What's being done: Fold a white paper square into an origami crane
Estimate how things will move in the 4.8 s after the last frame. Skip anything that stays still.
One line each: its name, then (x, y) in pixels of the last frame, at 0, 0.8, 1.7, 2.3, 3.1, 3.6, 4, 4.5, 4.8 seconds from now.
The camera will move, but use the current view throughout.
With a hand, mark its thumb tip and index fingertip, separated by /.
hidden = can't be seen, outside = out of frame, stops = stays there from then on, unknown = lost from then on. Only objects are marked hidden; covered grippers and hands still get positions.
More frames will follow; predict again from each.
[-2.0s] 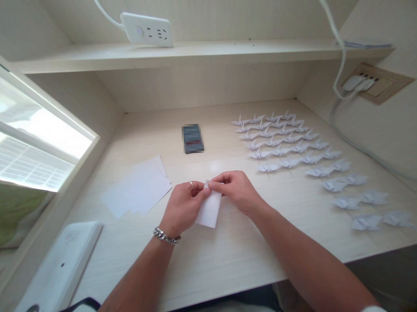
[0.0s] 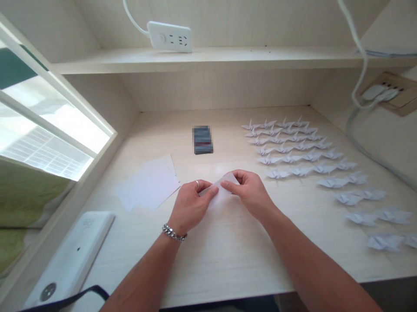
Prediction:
white paper square being folded: (220, 193) (217, 197) (218, 202) (217, 202) (217, 206) (217, 203) (218, 199) (218, 198) (213, 194)
left hand: (217, 188)/(216, 194) (216, 187)/(216, 192) (221, 185)/(218, 191) (221, 185)/(217, 190) (219, 184)/(217, 188) (217, 183)/(215, 187) (214, 181)/(212, 185) (212, 179)/(209, 184) (208, 178)/(205, 181)
right hand: (222, 182)/(223, 181) (218, 185)/(222, 186) (220, 182)/(220, 185) (220, 183)/(220, 185) (217, 184)/(220, 184) (219, 184)/(226, 174) (228, 171)/(231, 172) (220, 175)/(221, 183) (226, 171)/(219, 183)

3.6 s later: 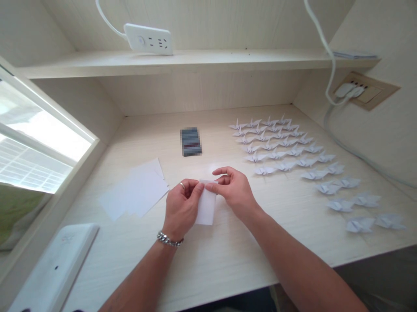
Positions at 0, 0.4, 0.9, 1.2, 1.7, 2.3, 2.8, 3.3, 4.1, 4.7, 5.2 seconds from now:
white paper square being folded: (206, 205) (206, 200) (206, 199) (201, 195) (199, 193) (207, 182) (204, 182) (200, 178) (195, 209) (196, 193) (194, 201)
left hand: (204, 184)/(203, 188) (201, 182)/(200, 187) (200, 181)/(198, 186) (195, 180)/(193, 183) (192, 178)/(190, 182) (205, 186)/(203, 191) (201, 186)/(200, 191) (200, 183)/(197, 186) (190, 208)/(186, 196) (196, 190)/(195, 188) (197, 193)/(196, 192)
right hand: (206, 185)/(213, 174) (214, 171)/(218, 172) (206, 176)/(209, 184) (213, 172)/(207, 185) (200, 184)/(203, 194) (210, 177)/(212, 185) (207, 178)/(208, 189) (206, 179)/(210, 190) (204, 199)/(205, 201) (203, 175)/(204, 177) (203, 193)/(205, 189)

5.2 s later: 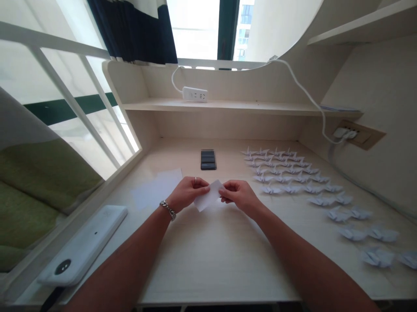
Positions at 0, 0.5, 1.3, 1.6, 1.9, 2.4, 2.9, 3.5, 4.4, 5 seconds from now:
white paper square being folded: (209, 196) (207, 199) (207, 203) (209, 203) (207, 201) (211, 199) (211, 201) (217, 193) (215, 189) (214, 197)
left hand: (212, 188)/(211, 190) (211, 192)/(213, 188) (214, 194)/(216, 192) (214, 193)/(215, 193) (213, 190)/(214, 191) (217, 192)/(217, 188) (220, 193)/(217, 190) (215, 184)/(211, 184) (212, 181)/(213, 183) (217, 191)/(216, 187)
right hand: (217, 189)/(218, 190) (219, 193)/(218, 188) (217, 194)/(216, 192) (219, 192)/(216, 192) (221, 193)/(218, 187) (218, 192)/(216, 189) (218, 193)/(216, 191) (221, 189)/(220, 189) (223, 184)/(223, 183) (220, 191)/(220, 188)

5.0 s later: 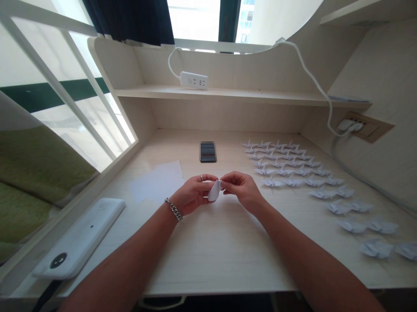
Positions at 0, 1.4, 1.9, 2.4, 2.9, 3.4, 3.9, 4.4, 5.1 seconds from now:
white paper square being folded: (214, 191) (222, 180) (221, 178) (220, 180) (220, 182) (219, 180) (217, 183) (216, 181) (216, 175)
left hand: (218, 184)/(217, 181) (220, 181)/(216, 184) (220, 179)/(214, 180) (221, 184)/(212, 180) (221, 188)/(212, 181) (220, 184)/(217, 184) (213, 172)/(208, 175) (214, 176)/(208, 173) (209, 175)/(207, 168)
right hand: (221, 184)/(221, 181) (223, 177)/(224, 167) (220, 184)/(219, 173) (222, 183)/(223, 175) (223, 181)/(222, 176) (225, 176)/(223, 175) (221, 185)/(220, 193) (223, 181)/(223, 188) (226, 181)/(226, 174)

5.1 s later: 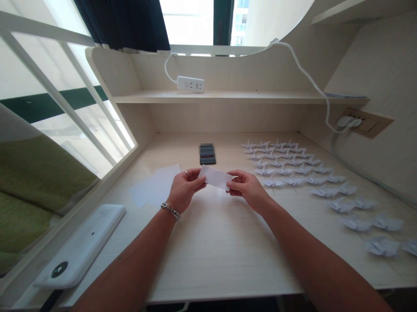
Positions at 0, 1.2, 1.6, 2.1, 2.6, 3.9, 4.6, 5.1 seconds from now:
white paper square being folded: (215, 178) (211, 174) (213, 175) (211, 178) (210, 184) (224, 212) stops
left hand: (208, 178)/(206, 171) (209, 176)/(206, 168) (214, 180)/(207, 171) (213, 182)/(207, 172) (214, 182)/(206, 179) (218, 226)/(223, 227) (217, 209)/(213, 205) (213, 209)/(207, 206)
right hand: (225, 183)/(226, 176) (221, 192)/(219, 174) (220, 189)/(217, 176) (223, 176)/(219, 180) (216, 185)/(216, 185) (226, 242)/(223, 223) (229, 209)/(233, 205) (230, 209)/(238, 207)

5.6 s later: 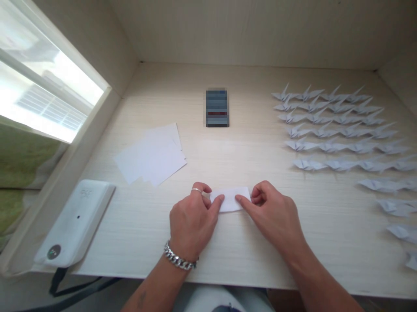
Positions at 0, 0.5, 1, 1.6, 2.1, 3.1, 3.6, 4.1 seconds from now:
right hand: (240, 197)/(254, 200) (244, 193)/(255, 198) stops

